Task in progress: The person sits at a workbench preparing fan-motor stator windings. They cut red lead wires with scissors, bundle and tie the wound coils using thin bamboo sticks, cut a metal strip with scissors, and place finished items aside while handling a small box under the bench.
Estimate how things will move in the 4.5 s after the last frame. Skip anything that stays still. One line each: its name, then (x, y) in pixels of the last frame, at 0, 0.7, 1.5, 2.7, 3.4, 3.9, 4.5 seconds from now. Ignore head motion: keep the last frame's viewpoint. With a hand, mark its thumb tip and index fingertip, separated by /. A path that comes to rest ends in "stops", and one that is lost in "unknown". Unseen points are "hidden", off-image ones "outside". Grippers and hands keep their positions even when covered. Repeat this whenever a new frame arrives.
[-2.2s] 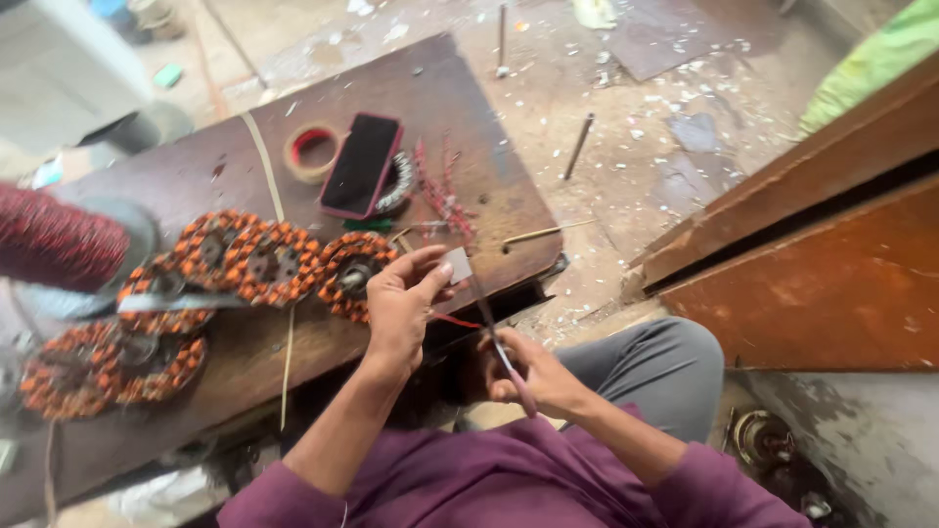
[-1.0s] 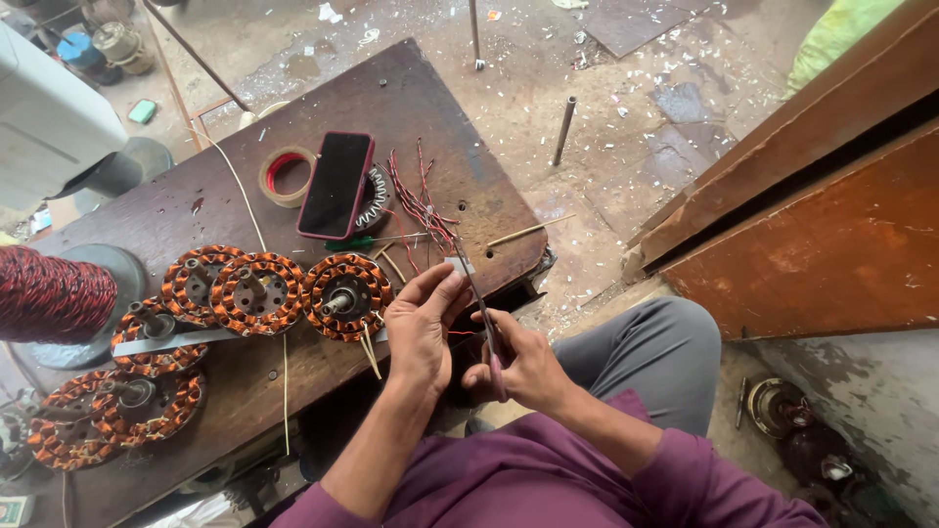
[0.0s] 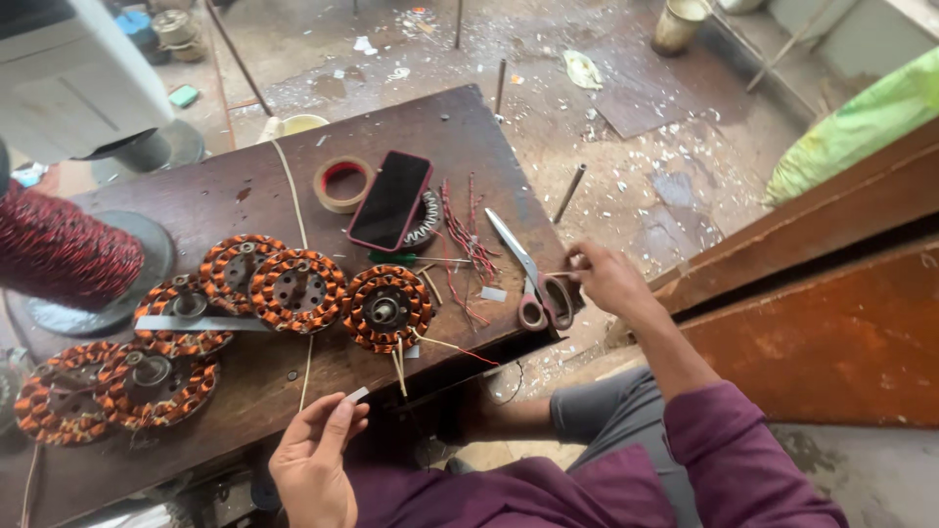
narrow white insulation strip: (357, 395) (383, 341) (400, 332) (436, 365) (410, 332) (397, 336) (410, 331)
left hand: (344, 408)/(341, 395) (372, 348)/(372, 336) (389, 335)/(390, 328) (428, 366)/(431, 361) (403, 331)/(400, 326) (395, 363)/(389, 354) (400, 342)/(397, 329)
right hand: (580, 270)/(572, 255) (449, 374)/(430, 359) (425, 358)/(421, 336) (450, 384)/(447, 368) (425, 333)/(434, 313) (417, 346)/(404, 334) (428, 336)/(424, 324)

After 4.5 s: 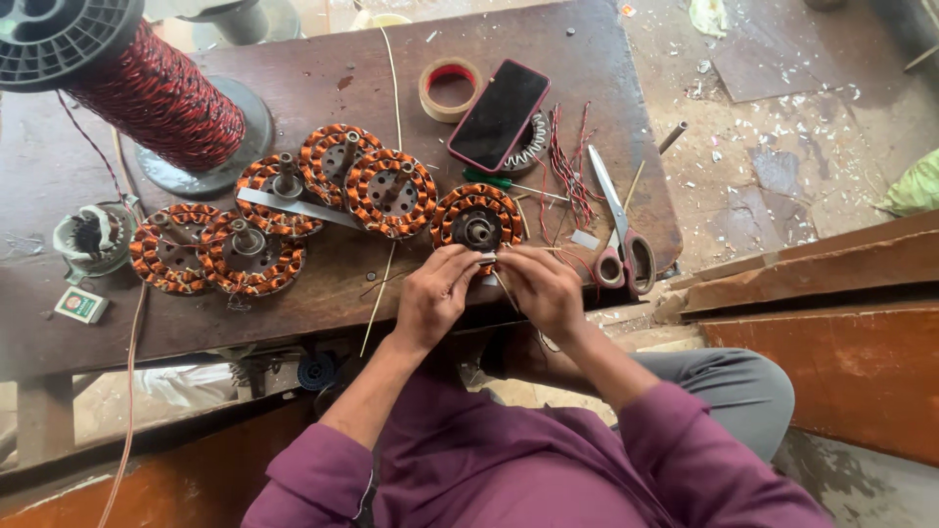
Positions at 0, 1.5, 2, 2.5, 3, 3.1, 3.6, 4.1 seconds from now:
right hand: (504, 267)/(503, 254) (522, 260)/(506, 247) (518, 255)/(513, 251) (516, 258)/(509, 250) (514, 280)/(505, 258) (511, 281)/(505, 263) (505, 276)/(502, 264) (502, 278)/(507, 260)

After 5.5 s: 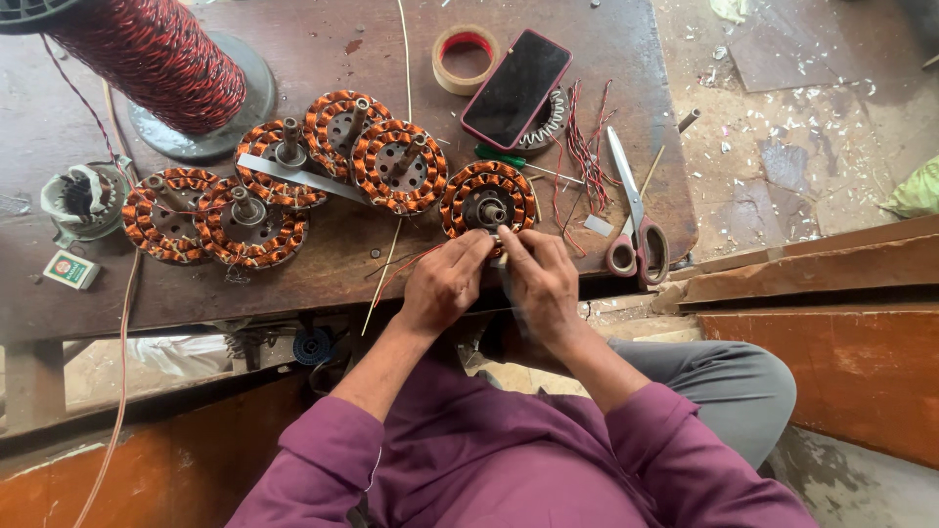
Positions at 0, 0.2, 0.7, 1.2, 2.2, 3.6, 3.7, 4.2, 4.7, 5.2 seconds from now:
green-handled screwdriver: (521, 163) (521, 163) (521, 163) (521, 163) (521, 163) (566, 317) (551, 316) (516, 321) stops
left hand: (480, 256)/(489, 236) (490, 265)/(487, 238) (492, 272)/(489, 257) (480, 251)/(488, 234) (480, 255)/(486, 242) (485, 248)/(490, 240) (483, 248)/(489, 239) (476, 251)/(483, 240) stops
right hand: (515, 257)/(503, 228) (513, 267)/(494, 230) (505, 246)/(501, 231) (499, 243)/(496, 228) (503, 245)/(499, 229) (533, 293)/(544, 292) (521, 289)/(529, 288) (501, 310)/(498, 286) (486, 313)/(490, 273) (495, 305)/(491, 277)

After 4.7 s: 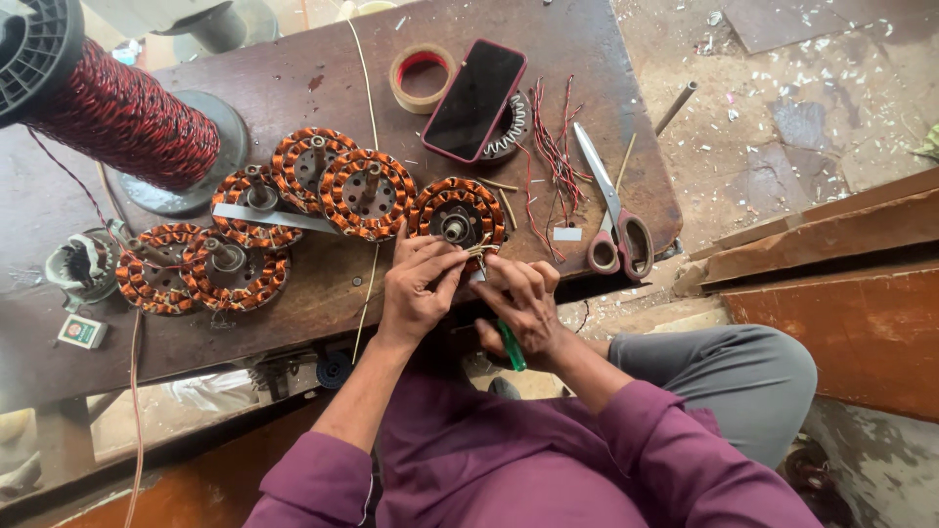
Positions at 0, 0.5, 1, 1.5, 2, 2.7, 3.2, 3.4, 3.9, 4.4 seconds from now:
green-handled screwdriver: (503, 329) (509, 331) (491, 345) (468, 341) (466, 336) (516, 190) (520, 211) stops
right hand: (481, 325)/(478, 285) (491, 315)/(481, 288) (473, 329)/(466, 311) (450, 315)/(449, 293) (446, 311)/(450, 292) (529, 212)/(539, 199) (539, 359)/(558, 362) (554, 384)/(579, 397) (481, 300)/(472, 287) (429, 265)/(433, 239)

